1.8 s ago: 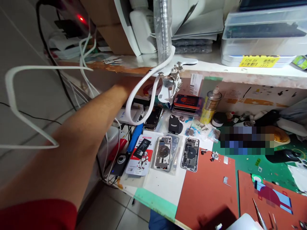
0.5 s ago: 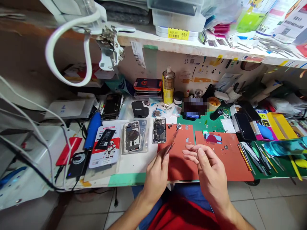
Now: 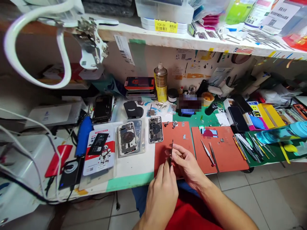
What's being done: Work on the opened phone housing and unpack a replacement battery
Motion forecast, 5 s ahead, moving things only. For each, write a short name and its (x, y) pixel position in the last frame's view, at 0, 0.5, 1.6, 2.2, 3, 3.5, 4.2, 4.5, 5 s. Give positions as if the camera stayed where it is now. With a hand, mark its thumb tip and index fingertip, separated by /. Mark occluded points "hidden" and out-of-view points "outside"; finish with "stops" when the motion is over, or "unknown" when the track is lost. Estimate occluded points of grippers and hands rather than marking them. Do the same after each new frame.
replacement phone screen with yellow sticker and printed film: (171, 155) (170, 156) (160, 156) (159, 156) (158, 154) (155, 159) (123, 176) (109, 184) (120, 188)
left hand: (170, 170)/(174, 160) (169, 173)/(173, 161) (160, 161)/(163, 156) (167, 162)/(163, 156) (167, 160)/(161, 158) (156, 162)/(159, 155) (107, 186)/(112, 165) (89, 194)/(89, 170) (108, 194)/(99, 173)
right hand: (172, 154)/(170, 146) (171, 155)/(168, 150) (171, 160)/(171, 160) (172, 160)/(170, 159) (176, 175)/(171, 159) (179, 159)/(175, 149) (102, 112)/(108, 110) (103, 115)/(111, 113) (95, 112)/(104, 105)

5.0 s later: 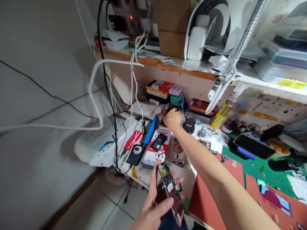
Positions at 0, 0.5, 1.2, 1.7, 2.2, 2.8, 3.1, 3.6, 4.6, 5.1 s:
replacement phone screen with yellow sticker and printed film: (170, 193) (170, 189) (171, 187) (170, 186) (198, 200) (207, 190) (210, 192) (211, 193) (194, 183) (160, 188)
old black phone screen: (169, 111) hidden hidden (172, 113) (200, 207) (205, 194) (209, 195) (210, 195) (209, 188) (172, 108)
left hand: (168, 194)/(155, 165) (170, 191)/(156, 161) (175, 189)/(163, 161) (169, 181)/(161, 158) (200, 193)/(191, 160) (214, 193)/(202, 164) (215, 194)/(205, 165) (217, 195)/(207, 166) (195, 181)/(185, 154) (148, 179)/(145, 162)
right hand: (165, 115)/(171, 112) (161, 115)/(166, 113) (162, 113)/(167, 111) (172, 123)/(180, 114) outside/(199, 189) outside/(205, 189) (211, 229)/(206, 189) (211, 229)/(208, 190) (209, 212)/(210, 182) (166, 116)/(170, 115)

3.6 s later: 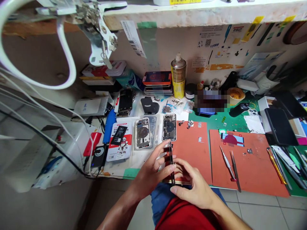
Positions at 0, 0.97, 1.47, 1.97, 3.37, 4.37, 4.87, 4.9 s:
replacement phone screen with yellow sticker and printed film: (170, 164) (150, 163) (125, 180) (124, 175) (150, 171) (183, 170) (189, 171) (188, 170)
white phone housing with charging coil: (142, 133) (142, 133) (142, 133) (142, 133) (142, 133) (143, 128) (142, 167) (145, 170)
old black phone screen: (173, 165) (172, 159) (120, 94) (125, 100) stops
left hand: (173, 164)/(168, 141) (147, 163)/(140, 140) (104, 179)/(105, 163) (116, 170)/(110, 157) (155, 169)/(137, 150) (150, 129)/(140, 122) (142, 160)/(144, 146) (144, 163)/(146, 148)
right hand: (170, 193)/(171, 161) (167, 180)/(171, 154) (114, 107)/(120, 104) unknown

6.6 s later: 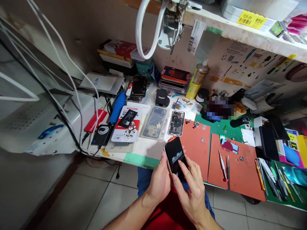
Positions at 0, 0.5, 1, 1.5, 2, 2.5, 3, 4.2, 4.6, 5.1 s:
replacement phone screen with yellow sticker and printed film: (176, 158) (177, 159) (176, 164) (178, 166) (171, 154) (178, 160) (184, 171) (187, 171) (187, 168) (180, 160)
white phone housing with charging coil: (174, 160) (175, 160) hidden hidden hidden hidden (183, 168) (187, 169) (188, 166) (177, 158)
left hand: (164, 151)/(180, 147) (166, 151)/(180, 146) (174, 154)/(178, 149) (176, 157)/(177, 152) (170, 145)/(171, 145) (179, 157)/(183, 153) (178, 173)/(184, 169) (174, 172)/(182, 168) (171, 170)/(179, 164) (170, 161)/(174, 149)
right hand: (178, 175)/(178, 162) (177, 176)/(178, 162) (188, 162)/(190, 151) (189, 156)/(185, 155) (184, 174)/(179, 175) (192, 166)/(190, 162) (198, 162)/(196, 162) (200, 167)/(199, 166) (199, 166)/(199, 164) (189, 162)/(183, 161)

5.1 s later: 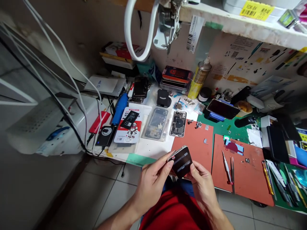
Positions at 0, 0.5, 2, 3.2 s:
replacement phone screen with yellow sticker and printed film: (181, 162) (176, 170) (173, 157) (178, 165)
white phone housing with charging coil: (178, 160) (173, 171) (173, 159) (178, 165)
left hand: (171, 163)/(175, 151) (173, 163)/(175, 142) (165, 150)/(164, 137) (174, 154)/(187, 156)
right hand: (191, 164)/(185, 162) (182, 172)/(176, 180) (186, 177)/(183, 170) (202, 156)/(199, 150)

